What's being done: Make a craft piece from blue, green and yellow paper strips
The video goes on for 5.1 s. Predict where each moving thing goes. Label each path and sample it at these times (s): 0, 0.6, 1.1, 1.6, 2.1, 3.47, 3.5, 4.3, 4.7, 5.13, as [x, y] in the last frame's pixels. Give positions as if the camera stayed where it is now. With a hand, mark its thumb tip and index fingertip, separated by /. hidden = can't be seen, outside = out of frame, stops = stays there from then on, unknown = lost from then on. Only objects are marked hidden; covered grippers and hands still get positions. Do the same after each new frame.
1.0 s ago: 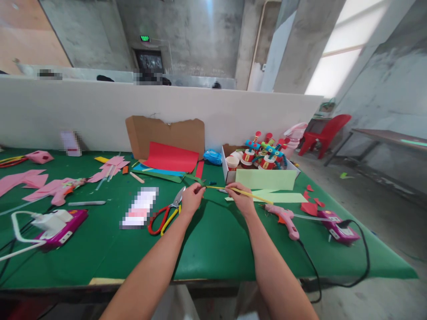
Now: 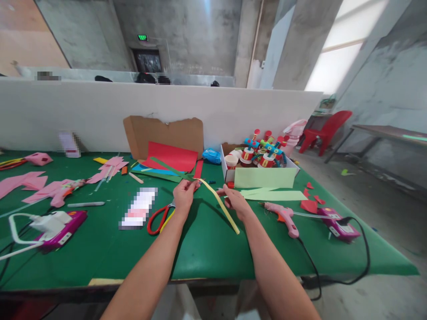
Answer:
joined green and yellow paper strips: [199, 180] [201, 181] [201, 182] [201, 182] [202, 183] [202, 182] [202, 183] [201, 182] [202, 172] [210, 191]
left hand: [197, 180]/[196, 183] [198, 182]/[198, 185] [199, 182]/[199, 185] [200, 183]/[200, 185] [200, 183]/[201, 186] [200, 183]/[200, 186] [200, 183]/[200, 186] [199, 183]/[199, 185] [188, 177]/[187, 180] [210, 192]/[206, 193]
right hand: [221, 185]/[217, 195] [216, 197]/[214, 198] [215, 197]/[218, 199] [217, 191]/[216, 199] [214, 198]/[219, 201] [216, 193]/[218, 198] [216, 194]/[218, 198] [212, 207]/[217, 208] [247, 186]/[235, 197] [217, 190]/[219, 193]

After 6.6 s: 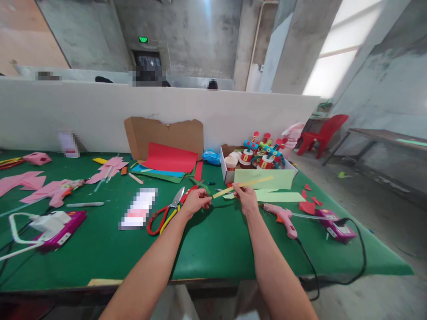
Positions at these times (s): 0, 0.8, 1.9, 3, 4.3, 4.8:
left hand: [215, 198]/[209, 199] [215, 199]/[210, 200] [215, 200]/[211, 201] [212, 196]/[207, 197] [211, 191]/[204, 192] [214, 195]/[208, 196]
right hand: [232, 183]/[232, 185] [228, 186]/[231, 188] [230, 185]/[233, 186] [239, 179]/[236, 185] [228, 184]/[228, 185] [212, 194]/[214, 196]

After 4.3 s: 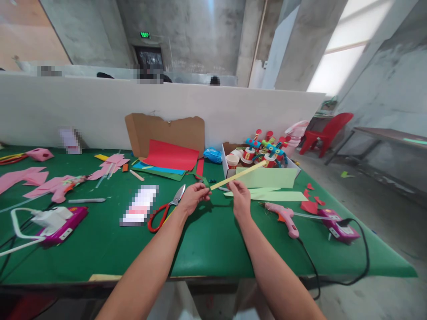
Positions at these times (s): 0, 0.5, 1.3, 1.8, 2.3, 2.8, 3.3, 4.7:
left hand: [212, 189]/[205, 190] [215, 193]/[209, 194] [216, 194]/[209, 195] [216, 193]/[211, 193] [216, 191]/[211, 194] [217, 192]/[211, 196] [216, 192]/[210, 195] [216, 192]/[213, 193]
right hand: [230, 182]/[229, 183] [213, 192]/[215, 195] [212, 193]/[216, 195] [212, 191]/[215, 196] [213, 189]/[216, 195] [213, 192]/[216, 195] [212, 192]/[215, 195] [213, 190]/[216, 191]

